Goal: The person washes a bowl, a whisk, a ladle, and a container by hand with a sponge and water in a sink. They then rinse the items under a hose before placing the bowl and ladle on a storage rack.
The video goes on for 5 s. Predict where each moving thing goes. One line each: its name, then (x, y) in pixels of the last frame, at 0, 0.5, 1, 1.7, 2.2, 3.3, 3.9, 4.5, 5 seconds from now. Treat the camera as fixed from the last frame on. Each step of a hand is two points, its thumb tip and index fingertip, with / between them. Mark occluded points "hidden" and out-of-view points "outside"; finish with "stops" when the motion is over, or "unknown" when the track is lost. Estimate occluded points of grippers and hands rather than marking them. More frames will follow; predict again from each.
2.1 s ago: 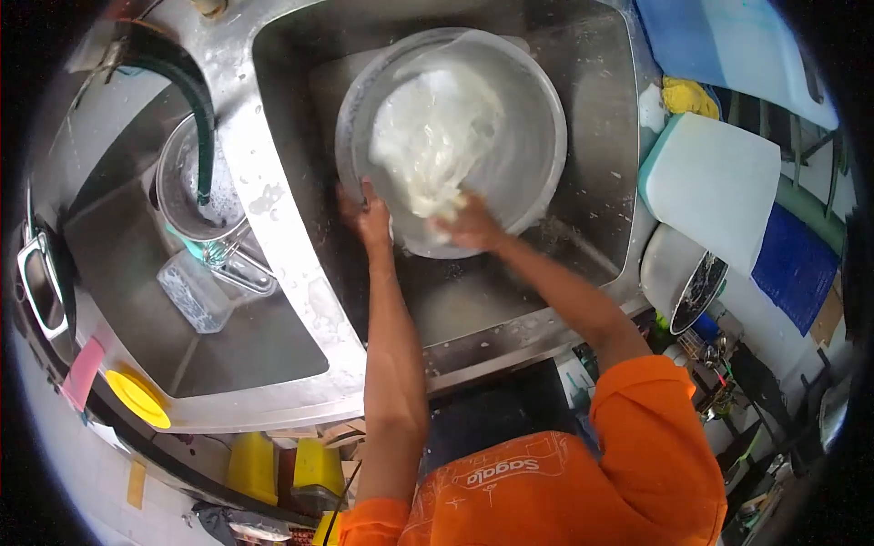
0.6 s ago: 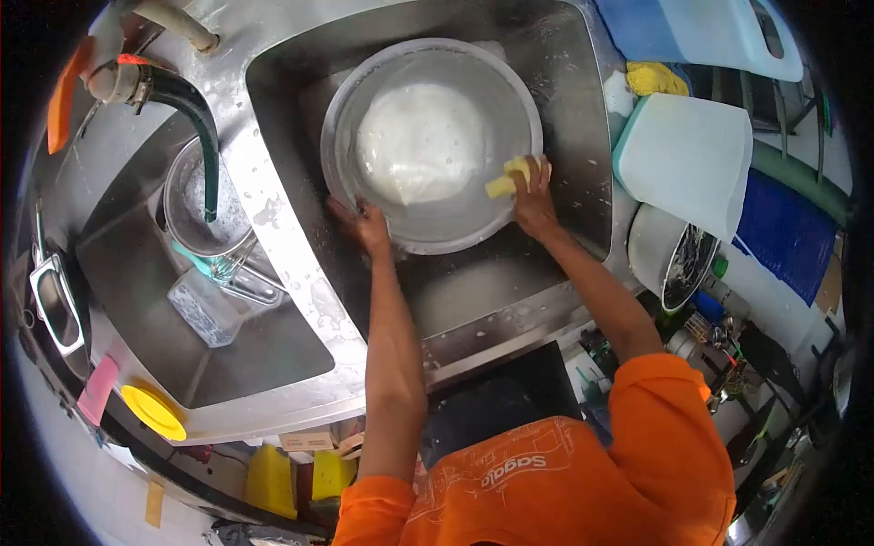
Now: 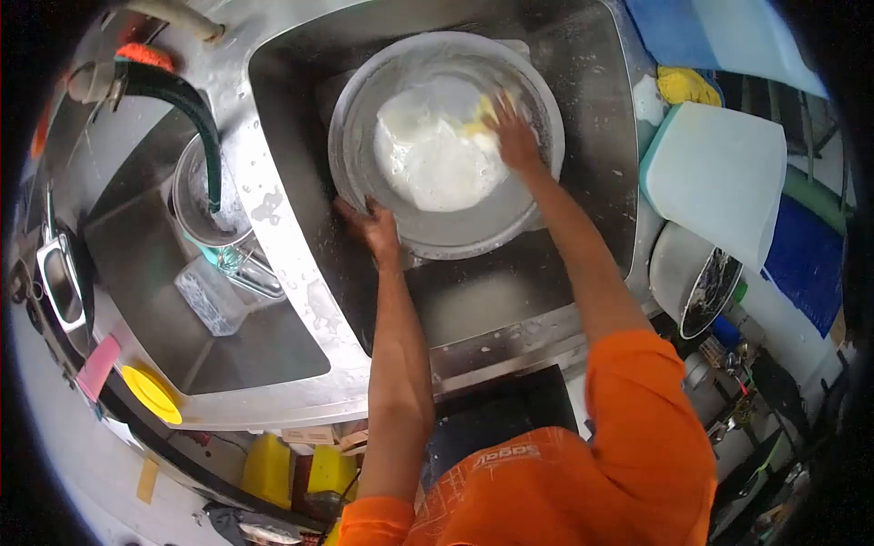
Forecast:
pair of yellow sponges: (483, 117) (412, 100) (439, 107) (376, 137) (484, 193) (483, 235) (472, 221) (474, 219) (441, 207)
left hand: (370, 195)/(335, 195) (374, 197)/(334, 194) (377, 193)/(341, 192) (376, 187)/(341, 187) (382, 187)/(347, 186) (372, 179)/(342, 179) stops
right hand: (499, 128)/(485, 108) (411, 121)/(415, 114) (428, 120)/(438, 88) (383, 157)/(375, 124) (466, 221)/(469, 189) (499, 247)/(489, 248) (491, 250)/(479, 229) (489, 244)/(476, 220) (441, 215)/(424, 195)

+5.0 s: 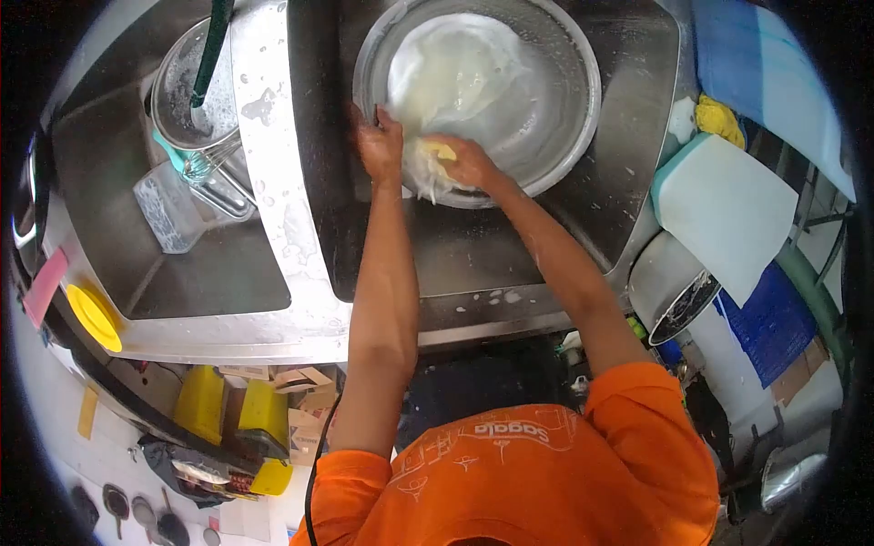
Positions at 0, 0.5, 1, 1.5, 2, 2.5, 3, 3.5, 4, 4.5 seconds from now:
pair of yellow sponges: (437, 153) (481, 197) (538, 191) (547, 173) (511, 84) (501, 79) stops
right hand: (438, 160)/(426, 135) (485, 207)/(484, 198) (539, 178)/(540, 173) (548, 185)/(551, 172) (538, 92)/(542, 83) (551, 177)/(545, 183) stops

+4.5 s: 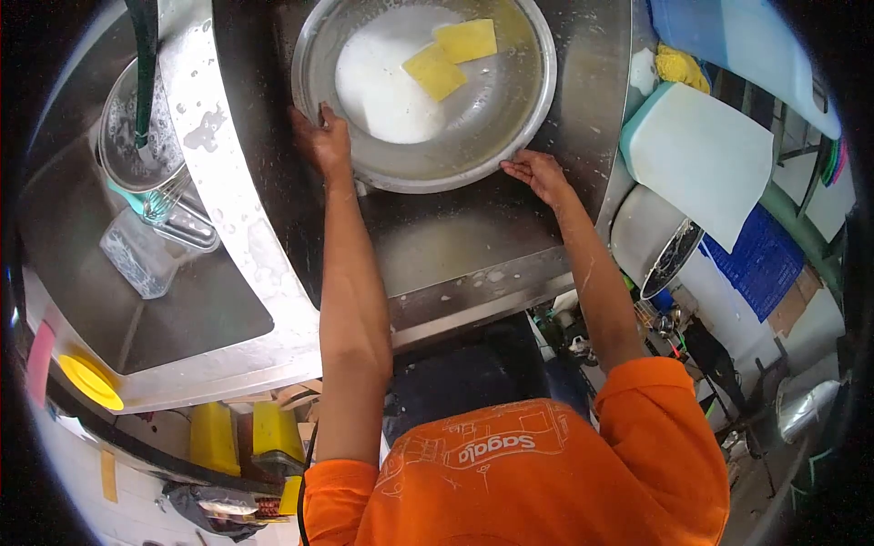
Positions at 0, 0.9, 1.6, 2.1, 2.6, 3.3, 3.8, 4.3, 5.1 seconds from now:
pair of yellow sponges: (449, 57) (449, 57) (449, 57) (449, 57) (449, 57) (527, 98) (491, 5) (428, 60) (374, 125)
left hand: (326, 102)/(290, 105) (326, 101)/(291, 106) (327, 100)/(288, 106) (327, 99)/(289, 106) (326, 102)/(287, 108) (321, 108)/(288, 111) (320, 108)/(284, 107) (313, 103)/(273, 104) (371, 134)/(329, 101)
right hand: (518, 144)/(509, 149) (549, 101)/(528, 92) (550, 101)/(533, 90) (546, 99)/(531, 90) (480, 91)/(520, 68) (516, 113)/(525, 83) (472, 5)/outside (451, 60)/(456, 42) (403, 136)/(379, 119)

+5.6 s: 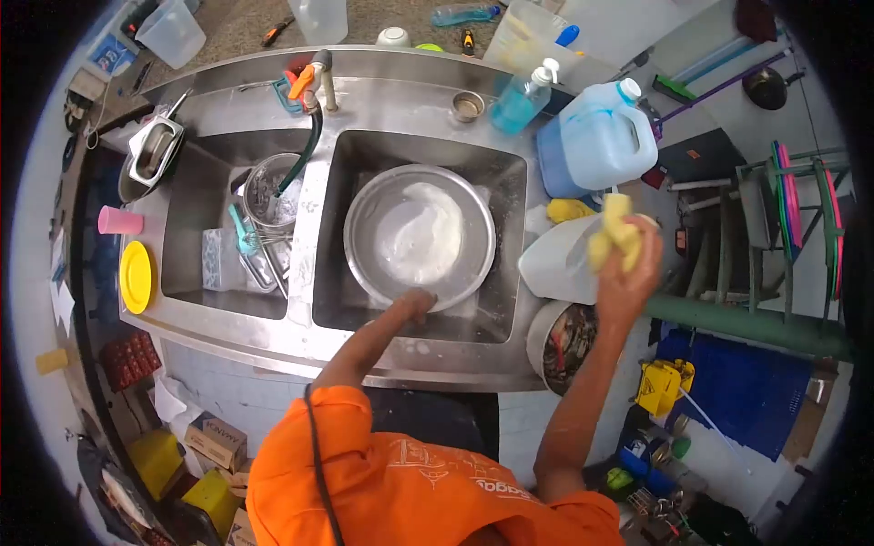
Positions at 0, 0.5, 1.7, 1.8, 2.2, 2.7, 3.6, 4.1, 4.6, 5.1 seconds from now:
pair of yellow sponges: (615, 235) (292, 280) stops
green tap hose: (309, 150) (309, 150) (341, 137) (345, 146) (321, 158) (338, 150) (339, 164) stops
left hand: (422, 311)/(429, 301) (389, 232)/(395, 226) (314, 237)/(309, 210) (326, 223)/(319, 197) (332, 118)/(336, 106) (337, 86)/(338, 101) (404, 213)/(413, 222) (371, 212)/(357, 196) (369, 228)/(361, 203) (368, 245)/(352, 222)
right hand: (620, 245)/(627, 218) (541, 233)/(544, 211) (318, 204)/(319, 200) (328, 205)/(332, 199) (334, 184)/(347, 163) (334, 165)/(344, 167) (390, 232)/(386, 227) (394, 210)/(393, 197) (410, 229)/(418, 225) (479, 218)/(488, 206)

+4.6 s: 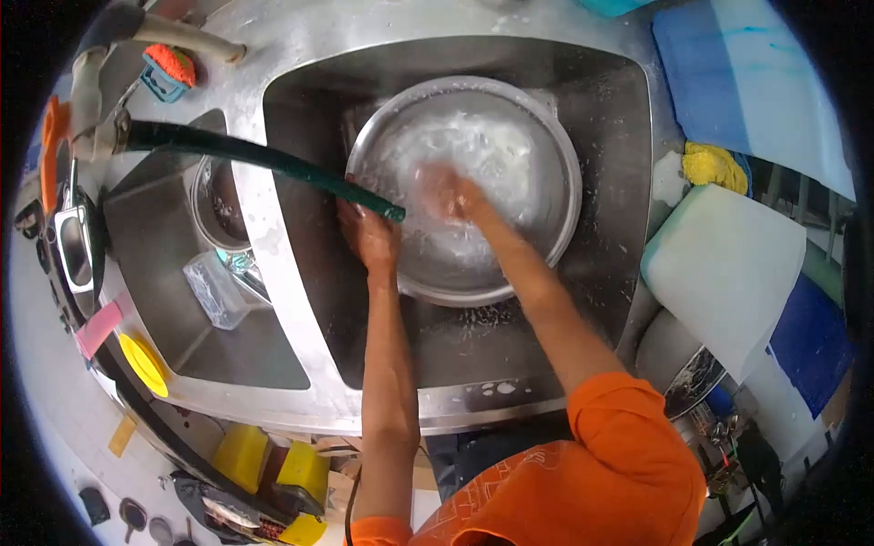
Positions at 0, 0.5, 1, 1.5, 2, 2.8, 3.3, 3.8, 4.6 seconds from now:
large steel bowl: (463, 191) (470, 209) (534, 255) (475, 238) (484, 225) (467, 214) (467, 212) (462, 217) (462, 219)
green tap hose: (270, 158) (270, 158) (270, 158) (270, 158) (270, 159) (273, 148) (274, 139) (282, 116) (267, 120)
left hand: (384, 203)/(357, 175) (391, 219)/(355, 196) (520, 220)/(497, 182) (388, 188)/(357, 165) (389, 216)/(373, 191) (387, 220)/(366, 197) (382, 234)/(358, 209) (378, 229)/(353, 198) (380, 207)/(342, 178)
right hand: (445, 165)/(454, 154) (569, 173)/(583, 149) (540, 280)/(564, 243) (572, 268)/(587, 254) (335, 213)/(349, 190) (324, 217)/(344, 196) (329, 177)/(348, 162) (345, 151)/(363, 137) (345, 151)/(358, 131)

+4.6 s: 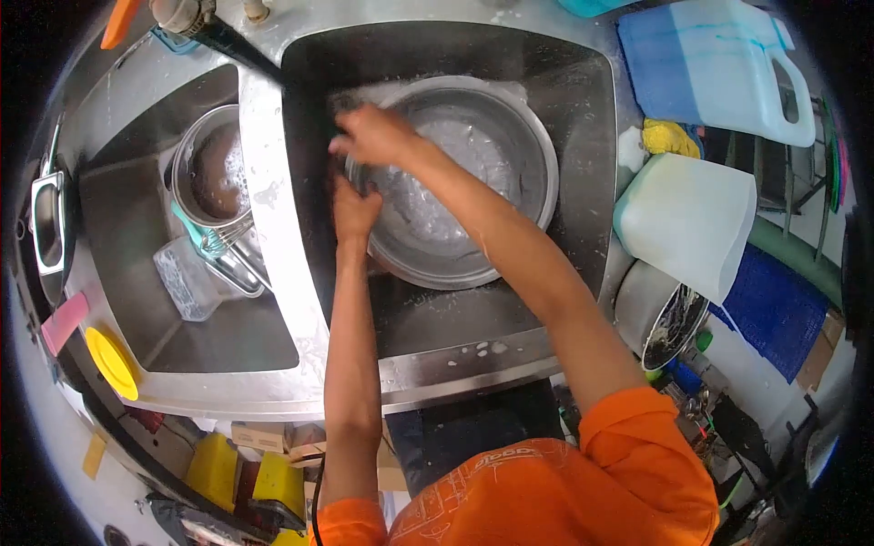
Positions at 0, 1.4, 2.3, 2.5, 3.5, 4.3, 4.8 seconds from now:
large steel bowl: (452, 183) (463, 184) (476, 239) (475, 236) (492, 241) (521, 275) (513, 253)
green tap hose: (280, 78) (289, 99) (316, 68) (303, 85) (312, 75) (295, 83) (377, 50)
left hand: (370, 176)/(334, 148) (367, 162)/(344, 154) (372, 102)/(341, 86) (367, 138)/(335, 119) (369, 97)/(334, 88) (340, 135)/(302, 118) (490, 56)/(447, 58)
right hand: (345, 119)/(356, 103) (536, 174)/(537, 154) (516, 327)/(513, 329) (521, 316)/(516, 316) (534, 305)/(532, 310) (628, 285)/(634, 287) (597, 279)/(605, 265)

